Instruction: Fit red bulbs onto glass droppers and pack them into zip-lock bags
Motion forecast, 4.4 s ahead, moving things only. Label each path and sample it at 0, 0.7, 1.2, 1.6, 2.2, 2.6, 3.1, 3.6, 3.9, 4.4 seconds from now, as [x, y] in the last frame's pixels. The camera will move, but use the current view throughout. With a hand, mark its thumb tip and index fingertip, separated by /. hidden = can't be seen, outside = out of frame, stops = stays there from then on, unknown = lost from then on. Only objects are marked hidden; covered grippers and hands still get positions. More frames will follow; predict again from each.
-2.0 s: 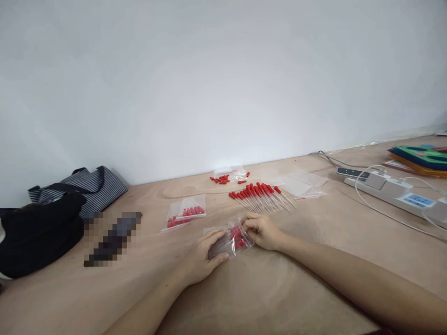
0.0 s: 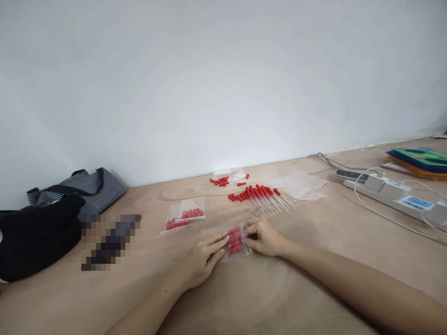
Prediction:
zip-lock bag of droppers: [228, 242] [230, 232] [228, 224] [226, 222] [227, 218] [227, 218] [228, 219] [226, 219] [228, 218] [224, 213]
left hand: [222, 251]/[233, 238] [224, 242]/[225, 234] [225, 243]/[227, 235] [219, 237]/[223, 238] [217, 234]/[219, 238] [220, 233]/[224, 234] [226, 230]/[230, 233] [228, 231]/[232, 233] [220, 228]/[218, 232] [212, 217]/[213, 219]
right hand: [244, 240]/[244, 244] [251, 250]/[242, 235] [247, 237]/[243, 234] [245, 227]/[245, 229] [245, 224]/[247, 228] [243, 224]/[245, 230] [241, 226]/[244, 232] [238, 228]/[240, 232] [240, 226]/[246, 229] [247, 227]/[246, 230]

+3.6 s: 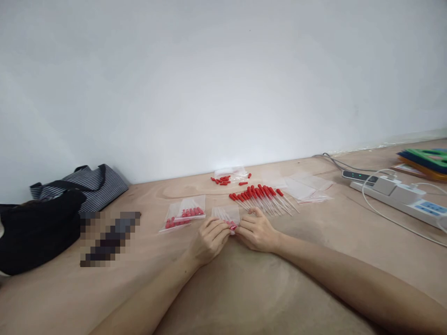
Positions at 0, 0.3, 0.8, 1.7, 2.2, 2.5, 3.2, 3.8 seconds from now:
zip-lock bag of droppers: [226, 219] [228, 218] [224, 213] [198, 205] stops
clear zip-lock bag: hidden hidden hidden hidden [277, 175] [263, 200] [260, 198] [223, 254]
glass dropper with red bulb: [286, 200] [286, 200] [286, 200] [286, 200] [281, 189] [259, 220] [308, 260] [308, 260]
left hand: [228, 232]/[233, 234] [219, 228]/[218, 232] [211, 217]/[213, 219] [210, 230]/[213, 231] [212, 230]/[214, 233] [212, 230]/[214, 232] [267, 266]/[274, 243] [233, 266]/[237, 235]
right hand: [239, 229]/[240, 233] [241, 227]/[247, 230] [248, 228]/[247, 231] [282, 187]/[278, 187] [286, 170]/[285, 167] [270, 191]/[269, 191] [269, 192]/[267, 191] [255, 229]/[255, 227]

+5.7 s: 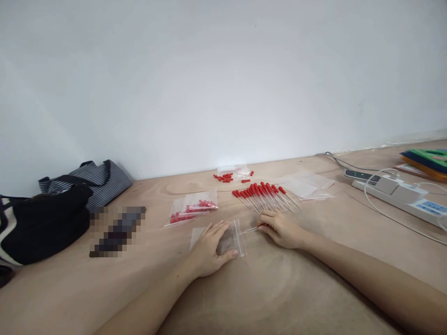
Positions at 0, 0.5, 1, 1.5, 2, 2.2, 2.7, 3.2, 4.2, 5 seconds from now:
clear zip-lock bag: [222, 240] [227, 236] [227, 236] [229, 236] [232, 233] stops
glass dropper with red bulb: [254, 229] [247, 236] [243, 237] [231, 240] stops
glass dropper with red bulb: hidden hidden hidden hidden hidden [262, 192] [265, 210] [258, 216] [234, 232] [232, 233]
left hand: [235, 253]/[232, 224] [238, 250]/[234, 234] [229, 248]/[234, 232] [234, 246]/[239, 231] [226, 243]/[229, 233] [226, 243]/[229, 233] [227, 243]/[231, 234] [227, 243]/[230, 225] [230, 245]/[233, 226] [228, 243]/[233, 230]
right hand: [260, 228]/[260, 232] [254, 241]/[248, 229] [255, 236]/[255, 234] [244, 233]/[248, 240] [259, 194]/[263, 191] [259, 194]/[262, 190] [265, 206]/[269, 188] [260, 209]/[263, 206] [249, 226]/[245, 229] [256, 181]/[258, 182]

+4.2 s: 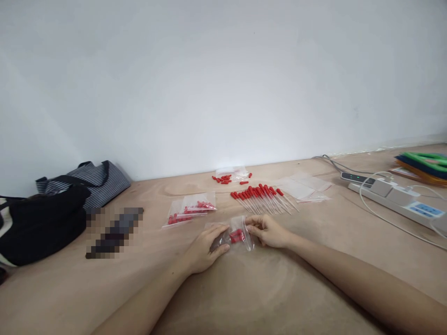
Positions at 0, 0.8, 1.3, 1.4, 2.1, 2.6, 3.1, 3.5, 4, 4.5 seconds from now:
glass dropper with red bulb: hidden [261, 186] [266, 214] [264, 215] [242, 223] [232, 228] stops
glass dropper with red bulb: hidden hidden hidden hidden hidden hidden hidden [266, 192] [279, 188] [265, 214]
right hand: [247, 228]/[243, 231] [254, 183]/[256, 184] [275, 200]/[279, 202] [272, 201]/[277, 204] [244, 222]/[246, 220] [236, 226]/[237, 230] [265, 197]/[264, 198] [259, 184]/[261, 185] [282, 172]/[282, 177] [276, 197]/[276, 204]

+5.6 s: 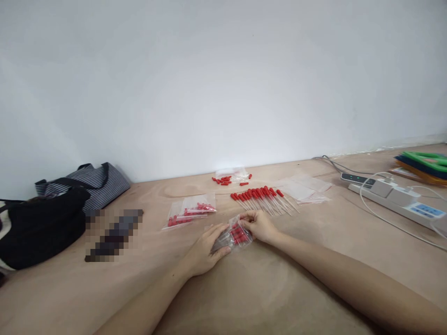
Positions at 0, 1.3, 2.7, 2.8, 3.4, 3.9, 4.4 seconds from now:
clear zip-lock bag: [233, 234] [237, 236] [238, 237] [237, 237] [237, 239] [238, 234] [233, 220]
glass dropper with red bulb: hidden [273, 208] [237, 228] [237, 228] [236, 229] hidden hidden
left hand: [229, 248]/[232, 227] [227, 247]/[233, 230] [227, 249]/[231, 227] [227, 249]/[232, 227] [227, 252]/[236, 241] [237, 264]/[236, 245] [228, 243]/[232, 237]
right hand: [237, 223]/[238, 223] [274, 203]/[280, 192] [246, 221]/[248, 222] [245, 221]/[248, 224] [253, 226]/[247, 226] [263, 247]/[255, 239] [253, 226]/[249, 228]

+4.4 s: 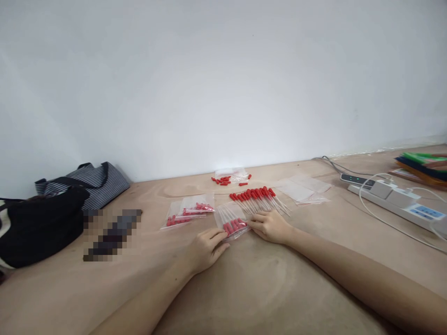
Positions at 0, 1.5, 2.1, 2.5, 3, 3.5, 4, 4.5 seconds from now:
left hand: [226, 243]/[230, 238] [222, 233]/[223, 236] [228, 233]/[233, 232] [226, 231]/[230, 232] [225, 233]/[231, 232] [222, 233]/[230, 232] [225, 234]/[232, 234] [219, 231]/[224, 232]
right hand: [251, 227]/[247, 228] [246, 227]/[245, 228] [242, 228]/[242, 230] [235, 230]/[235, 232] [233, 232]/[231, 232] [232, 231]/[230, 231] [232, 233]/[233, 236] [247, 224]/[246, 227]

